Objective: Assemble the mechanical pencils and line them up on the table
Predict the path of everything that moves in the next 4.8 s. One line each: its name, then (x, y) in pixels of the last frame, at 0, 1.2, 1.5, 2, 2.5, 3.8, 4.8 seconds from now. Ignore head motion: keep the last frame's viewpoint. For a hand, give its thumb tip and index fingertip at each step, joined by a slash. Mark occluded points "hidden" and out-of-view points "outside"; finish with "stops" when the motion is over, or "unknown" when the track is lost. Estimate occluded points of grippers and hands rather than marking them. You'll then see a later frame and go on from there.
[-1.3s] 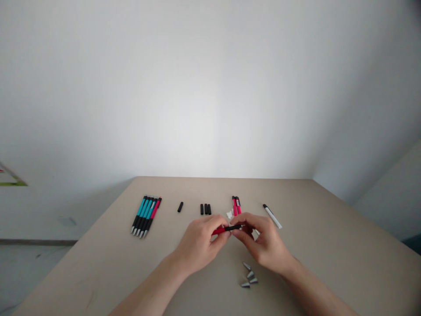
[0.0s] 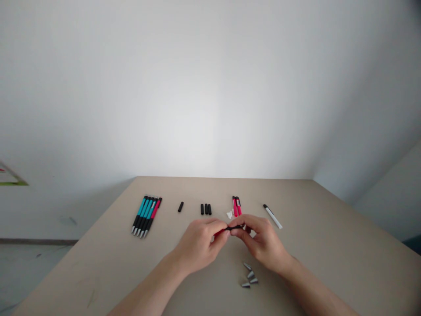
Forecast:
pink mechanical pencil: (220, 232) (228, 230) (228, 229) (228, 229) (228, 229) (229, 234) (215, 211)
left hand: (227, 231)/(225, 243) (227, 231)/(224, 246) (227, 231)/(223, 247) (227, 232)/(222, 246) (228, 232)/(222, 245) (229, 237)/(221, 253) (216, 217)/(222, 209)
right hand: (232, 229)/(229, 230) (232, 229)/(229, 231) (233, 228)/(231, 232) (233, 228)/(230, 231) (234, 228)/(232, 233) (234, 231)/(244, 247) (240, 221)/(235, 223)

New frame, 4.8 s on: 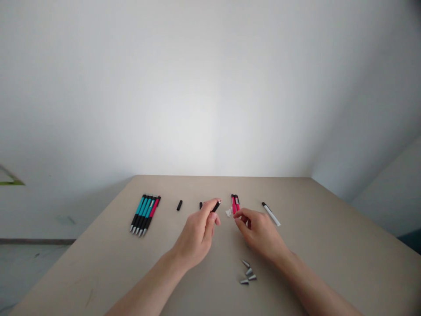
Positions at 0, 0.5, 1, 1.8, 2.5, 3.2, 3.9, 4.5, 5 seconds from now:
pink mechanical pencil: (214, 209) (193, 210) (196, 209) (203, 222) (212, 239) (213, 244) (222, 242) (221, 243) (218, 245)
black rubber grip sleeve: (201, 205) (201, 205) (201, 205) (222, 212) (239, 211) (235, 213) (236, 214) (234, 216) (246, 202)
left hand: (214, 215)/(220, 206) (201, 202)/(199, 212) (197, 212)/(200, 208) (218, 220)/(221, 202) (226, 217)/(227, 232) (229, 227)/(235, 242) (235, 230)/(241, 242) (229, 221)/(229, 247) (230, 219)/(222, 249)
right hand: (238, 218)/(234, 221) (242, 216)/(237, 218) (242, 217)/(237, 219) (231, 216)/(231, 230) (242, 211)/(235, 210) (238, 214)/(230, 215) (238, 213)/(231, 221) (235, 216)/(230, 224) (247, 202)/(242, 201)

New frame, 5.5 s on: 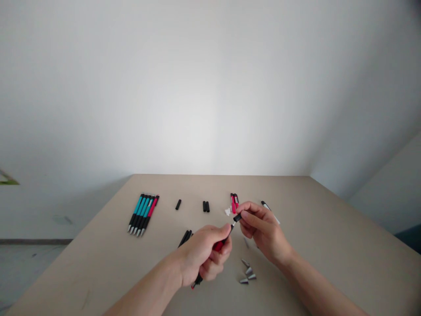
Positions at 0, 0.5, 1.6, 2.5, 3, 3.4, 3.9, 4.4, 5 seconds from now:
pink mechanical pencil: (218, 247) (219, 248) (217, 237) (216, 244) (217, 244) (208, 234) (205, 230) (198, 225) (188, 216)
black rubber grip sleeve: (238, 217) (234, 225) (226, 218) (227, 224) (228, 223) (216, 213) (212, 210) (201, 204) (190, 196)
left hand: (232, 222)/(222, 251) (231, 226)/(227, 252) (226, 214)/(227, 229) (227, 219)/(227, 237) (228, 218)/(226, 233) (218, 210)/(216, 224) (211, 207)/(211, 221) (201, 201)/(204, 213) (192, 194)/(194, 206)
right hand: (241, 212)/(237, 214) (236, 218)/(230, 215) (234, 221)/(226, 204) (232, 220)/(224, 221) (231, 221)/(224, 225) (241, 207)/(236, 207) (237, 217)/(231, 212) (249, 224)/(249, 228) (240, 239)/(245, 245)

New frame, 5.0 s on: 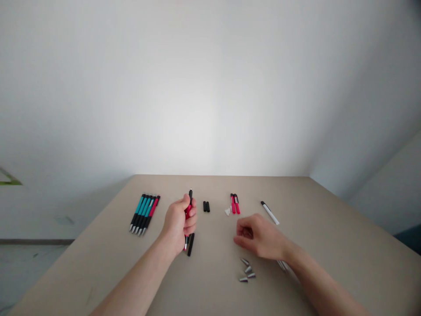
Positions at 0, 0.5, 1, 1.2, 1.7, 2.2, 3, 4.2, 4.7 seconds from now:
pink mechanical pencil: (188, 215) (208, 233) (212, 243) (212, 244) (212, 244) (212, 244) (212, 244) (211, 247) (211, 248)
black rubber grip sleeve: (191, 196) (217, 213) (226, 223) (228, 225) (227, 225) (227, 225) (227, 227) stops
silver cone tip: (245, 261) (241, 239) (236, 218) (236, 216) (235, 220) (234, 220) (233, 223) stops
left hand: (193, 194)/(194, 206) (217, 215)/(221, 225) (226, 227)/(225, 237) (227, 230)/(226, 239) (227, 231)/(225, 240) (227, 231)/(226, 239) (227, 231)/(225, 240) (229, 235)/(231, 230) (228, 237)/(231, 230)
right hand: (239, 238)/(244, 244) (246, 254)/(246, 260) (237, 211)/(238, 221) (239, 208)/(237, 216) (236, 212)/(235, 222) (236, 215)/(233, 219) (233, 220)/(232, 225) stops

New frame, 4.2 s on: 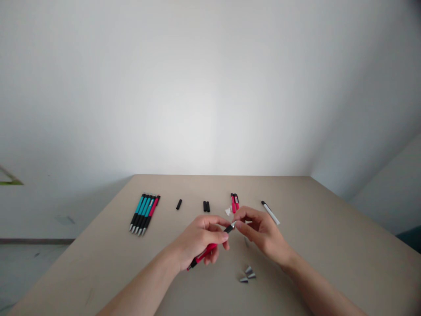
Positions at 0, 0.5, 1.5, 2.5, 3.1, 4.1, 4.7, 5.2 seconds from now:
pink mechanical pencil: (210, 248) (211, 249) (211, 251) (213, 250) (214, 254) (216, 260) (227, 235) (222, 227)
black rubber grip sleeve: (228, 229) (228, 230) (230, 232) (231, 235) (233, 238) (235, 241) (236, 230) (238, 223)
silver cone tip: (234, 225) (234, 226) (235, 230) (236, 234) hidden hidden hidden hidden
left hand: (229, 236)/(231, 231) (229, 238)/(231, 231) (231, 241)/(232, 241) (232, 238)/(234, 249) (235, 238)/(235, 254) (237, 241)/(234, 268) (234, 236)/(234, 253) (199, 202)/(199, 212)
right hand: (235, 222)/(235, 228) (234, 223)/(234, 228) (235, 226)/(236, 234) (234, 232)/(240, 244) (234, 231)/(249, 249) (237, 230)/(256, 243) (240, 220)/(256, 238) (245, 213)/(260, 233)

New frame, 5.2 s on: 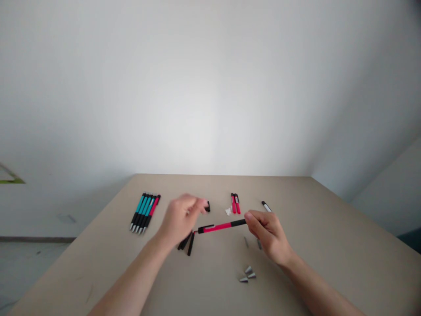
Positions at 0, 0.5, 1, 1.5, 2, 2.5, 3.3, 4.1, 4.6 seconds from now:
pink mechanical pencil: (222, 226) (223, 226) (222, 227) (220, 219) (216, 206) (215, 208) (214, 208) (168, 199) (166, 207)
black rubber grip sleeve: (238, 223) (239, 222) (238, 223) (236, 218) (231, 212) (227, 214) (226, 216) (183, 221) (164, 223)
silver cone tip: hidden hidden hidden hidden (240, 214) (237, 219) hidden hidden (162, 229)
left hand: (199, 201)/(199, 211) (158, 197)/(161, 194) (157, 197)/(159, 195) (159, 186)/(159, 182) (203, 199)/(203, 203) (200, 196)/(199, 202) (208, 199)/(206, 203) (170, 198)/(168, 202) (168, 200)/(164, 202)
right hand: (245, 213)/(260, 233) (245, 213)/(259, 234) (245, 213)/(259, 233) (245, 212)/(254, 231) (239, 214)/(240, 223) (233, 220)/(234, 225) (230, 221)/(236, 235) (231, 221)/(227, 224) (229, 223)/(228, 231)

